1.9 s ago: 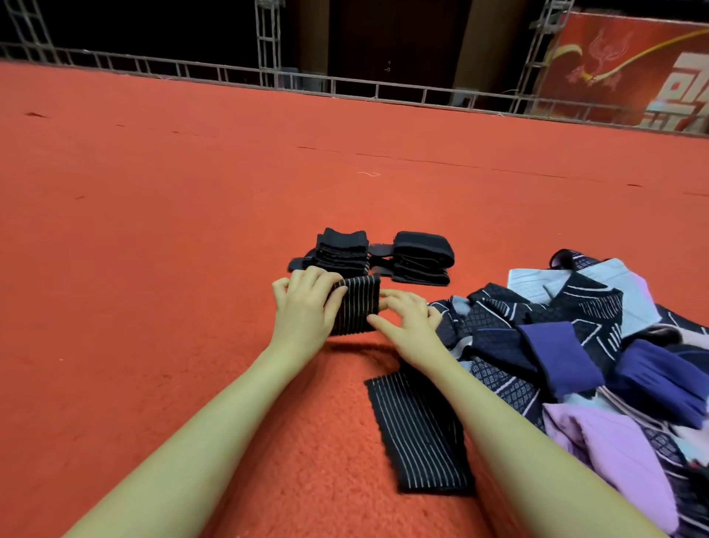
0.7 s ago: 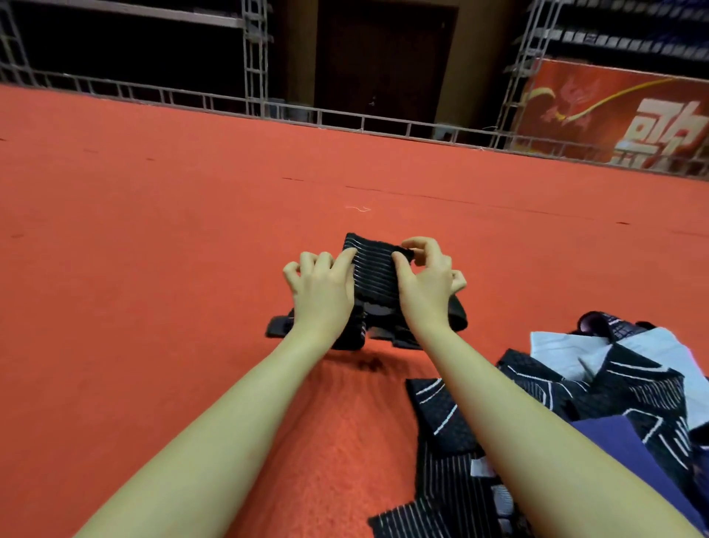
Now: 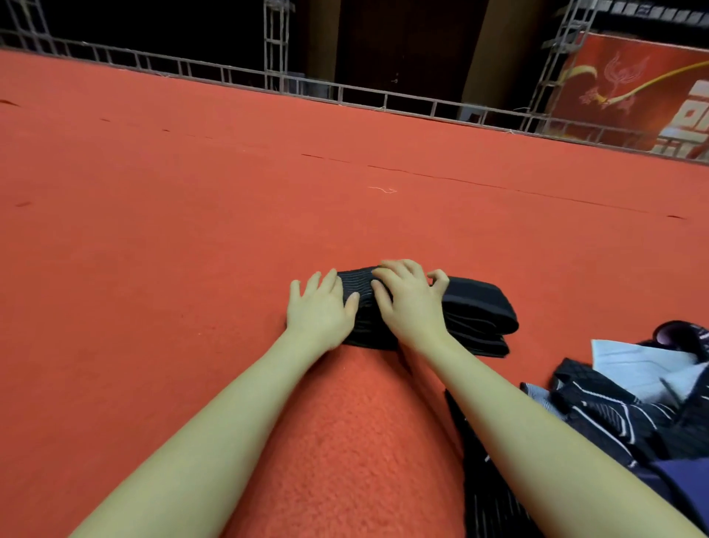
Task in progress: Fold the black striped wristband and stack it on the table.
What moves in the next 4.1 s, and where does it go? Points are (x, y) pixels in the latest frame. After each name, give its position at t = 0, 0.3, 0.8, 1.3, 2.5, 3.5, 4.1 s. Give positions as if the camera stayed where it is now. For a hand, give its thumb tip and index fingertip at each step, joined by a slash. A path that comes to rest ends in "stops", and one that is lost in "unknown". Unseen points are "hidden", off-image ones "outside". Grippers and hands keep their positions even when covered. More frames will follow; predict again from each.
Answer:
black striped wristband: (487, 499) (487, 499) (487, 499) (447, 530) (357, 374) (427, 484) (443, 462)
dark patterned wristband with grey lining: (517, 440) (517, 440) (517, 440) (517, 440) (517, 440) (500, 427) (557, 397)
left hand: (354, 290)/(338, 270) (353, 300)/(343, 268) (405, 484)/(396, 429) outside (290, 416)/(313, 423) (482, 514)/(485, 514) (505, 474)/(500, 464)
right hand: (376, 282)/(373, 276) (380, 310)/(381, 277) (439, 478)/(429, 461) outside outside (501, 498)/(501, 445) (622, 411)/(598, 418)

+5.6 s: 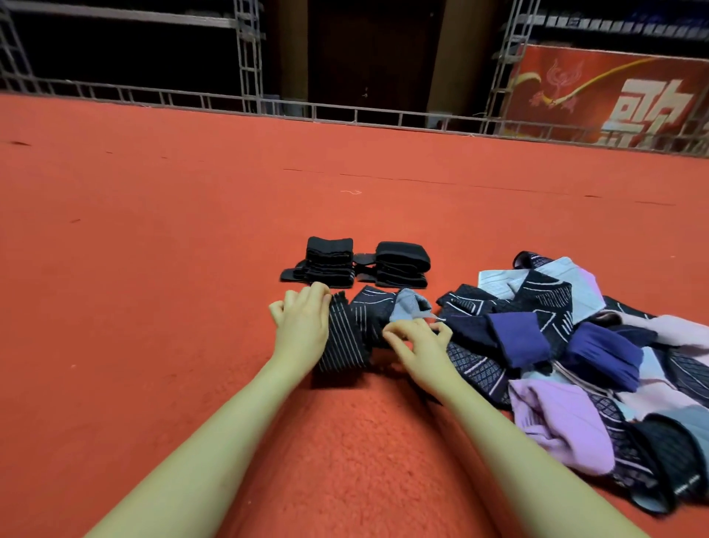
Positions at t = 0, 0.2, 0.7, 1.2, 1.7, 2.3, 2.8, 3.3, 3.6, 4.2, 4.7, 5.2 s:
black striped wristband: (347, 336) (344, 338) (367, 336) (354, 365) (344, 365) (344, 365) (346, 359) (344, 368) (321, 367) (352, 365) (356, 361) (308, 365)
left hand: (321, 292)/(324, 300) (318, 297)/(324, 305) (336, 302)/(329, 306) (293, 374)/(289, 348) (267, 365)/(268, 314) (332, 362)/(325, 333) (374, 370)/(368, 335) (393, 384)/(386, 364) (373, 370)/(351, 343) (339, 378)/(321, 376) (340, 367)/(336, 359) (256, 360)/(260, 349)
right hand: (385, 330)/(379, 335) (379, 331)/(377, 328) (406, 308)/(392, 298) (406, 350)/(402, 350) (401, 379)/(422, 365) (417, 365)/(442, 355) (436, 340)/(436, 327) (416, 358)/(415, 339) (394, 361)/(391, 339) (391, 368)/(405, 368) (382, 373)/(402, 363) (342, 368)/(352, 361)

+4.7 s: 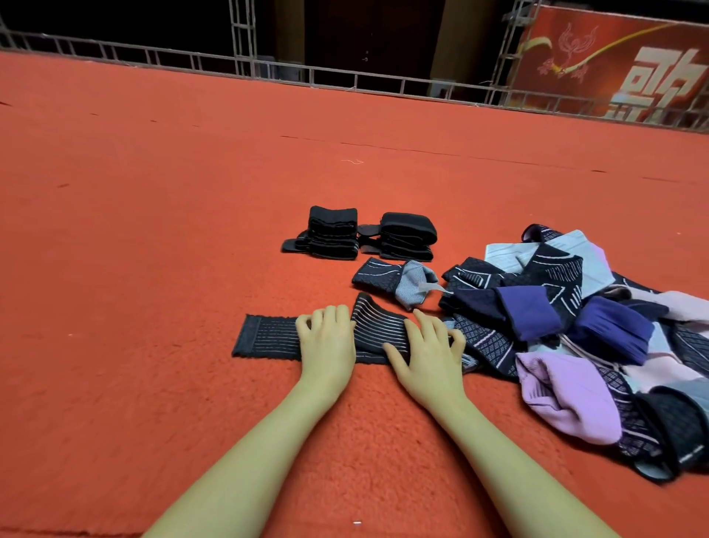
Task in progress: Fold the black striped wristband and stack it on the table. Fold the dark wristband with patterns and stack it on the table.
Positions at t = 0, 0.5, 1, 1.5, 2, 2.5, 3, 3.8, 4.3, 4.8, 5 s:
black striped wristband: (363, 333) (314, 336) (306, 337) (367, 331) (368, 339) (360, 338) (364, 339) (370, 328) (402, 225) (409, 222) (408, 229)
left hand: (347, 338)/(343, 331) (261, 330)/(265, 320) (287, 342)/(280, 312) (346, 351)/(338, 319) (346, 348)/(345, 322) (350, 354)/(360, 326) (352, 368)/(330, 356) (357, 339)/(353, 314) (388, 231)/(389, 216) (403, 217)/(397, 210) (401, 228)/(396, 216)
right hand: (390, 344)/(409, 335) (350, 339)/(358, 333) (349, 338)/(367, 334) (419, 323)/(425, 324) (388, 313)/(386, 315) (373, 322)/(376, 316) (379, 344)/(398, 350) (386, 340)/(383, 320) (415, 234)/(414, 215) (418, 219)/(419, 208) (416, 235)/(418, 227)

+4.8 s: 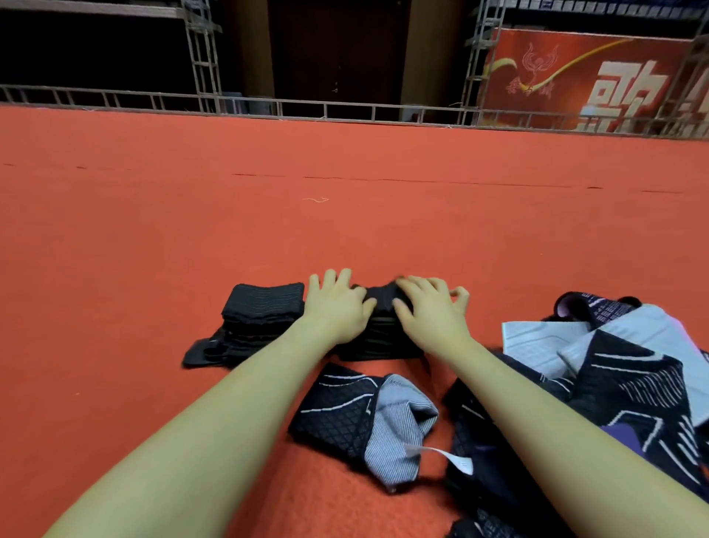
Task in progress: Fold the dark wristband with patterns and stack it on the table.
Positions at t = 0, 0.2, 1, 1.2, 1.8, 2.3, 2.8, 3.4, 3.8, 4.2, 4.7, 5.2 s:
dark patterned wristband with grey lining: (363, 422) (363, 422) (360, 429) (362, 432) (355, 431) outside outside outside outside outside (361, 521) outside
left hand: (372, 293)/(364, 280) (372, 311)/(364, 288) (370, 457)/(364, 429) (349, 462)/(352, 439) (329, 449)/(333, 440) outside outside outside outside outside/(325, 516) outside outside
right hand: (396, 294)/(396, 275) (396, 318)/(398, 301) (400, 431)/(394, 382) (403, 455)/(403, 423) (390, 473)/(392, 449) outside/(315, 523) outside outside outside outside outside outside

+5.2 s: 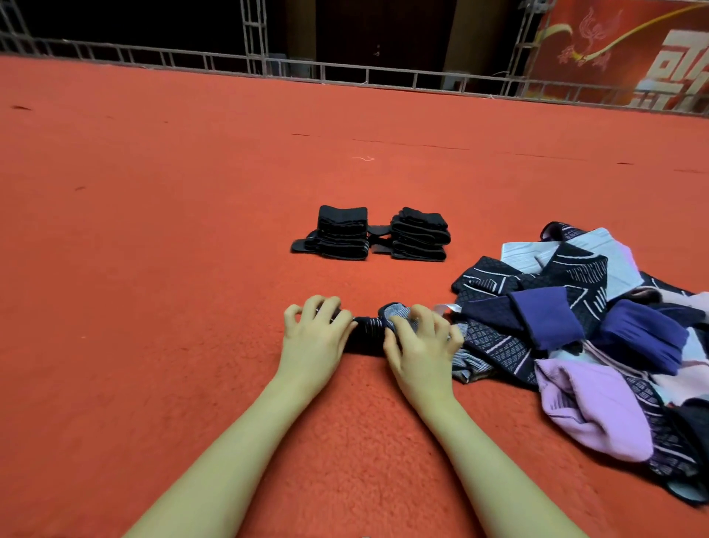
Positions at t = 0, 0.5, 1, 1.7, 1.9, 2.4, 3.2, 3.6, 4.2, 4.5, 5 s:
dark patterned wristband with grey lining: (367, 334) (374, 330) (381, 326) (375, 325) (374, 329) (368, 326) (359, 339) (353, 340) (367, 318) (400, 341) (397, 338)
left hand: (349, 319)/(341, 321) (370, 342)/(367, 329) (345, 323)/(344, 326) (375, 346)/(374, 337) (369, 333)/(367, 335) (351, 295)/(345, 302) (316, 328)/(298, 320) (311, 316)/(305, 319) (314, 276)/(305, 278) (381, 313)/(376, 279) (395, 354)/(379, 321)
right hand: (391, 327)/(395, 320) (394, 328)/(396, 323) (441, 313)/(437, 313) (401, 341)/(397, 332) (405, 345)/(405, 340) (405, 309)/(407, 312) (398, 317)/(412, 303) (387, 318)/(395, 307) (423, 272)/(426, 269) (442, 297)/(456, 284) (440, 357)/(465, 347)

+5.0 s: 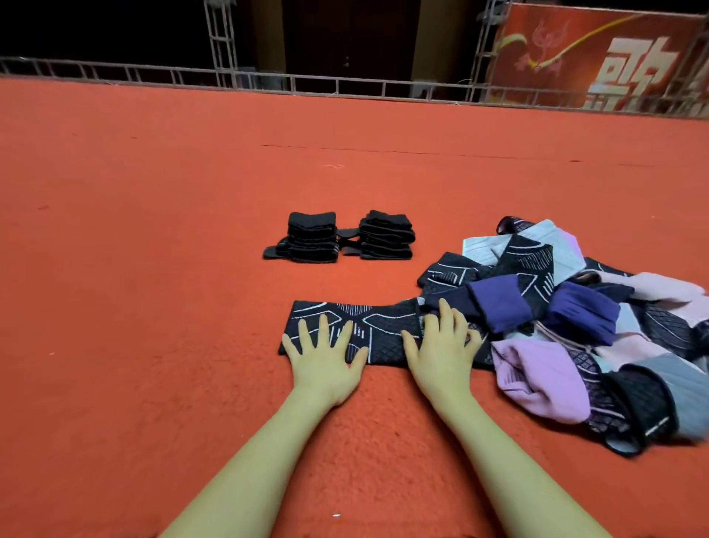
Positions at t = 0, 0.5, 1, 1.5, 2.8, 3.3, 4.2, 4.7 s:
dark patterned wristband with grey lining: (366, 332) (368, 323) (376, 321) (374, 323) (337, 319) (305, 324) (341, 329) (342, 331)
left hand: (364, 346)/(348, 317) (372, 352)/(366, 325) (381, 323)/(379, 294) (378, 335)/(361, 304) (296, 332)/(310, 314) (276, 345)/(254, 340) (328, 318)/(336, 303) (330, 332)/(347, 308)
right hand: (407, 346)/(429, 336) (417, 313)/(424, 313) (403, 314)/(409, 305) (392, 314)/(395, 308) (338, 338)/(342, 338) (305, 347)/(310, 311) (361, 317)/(369, 294) (347, 342)/(361, 345)

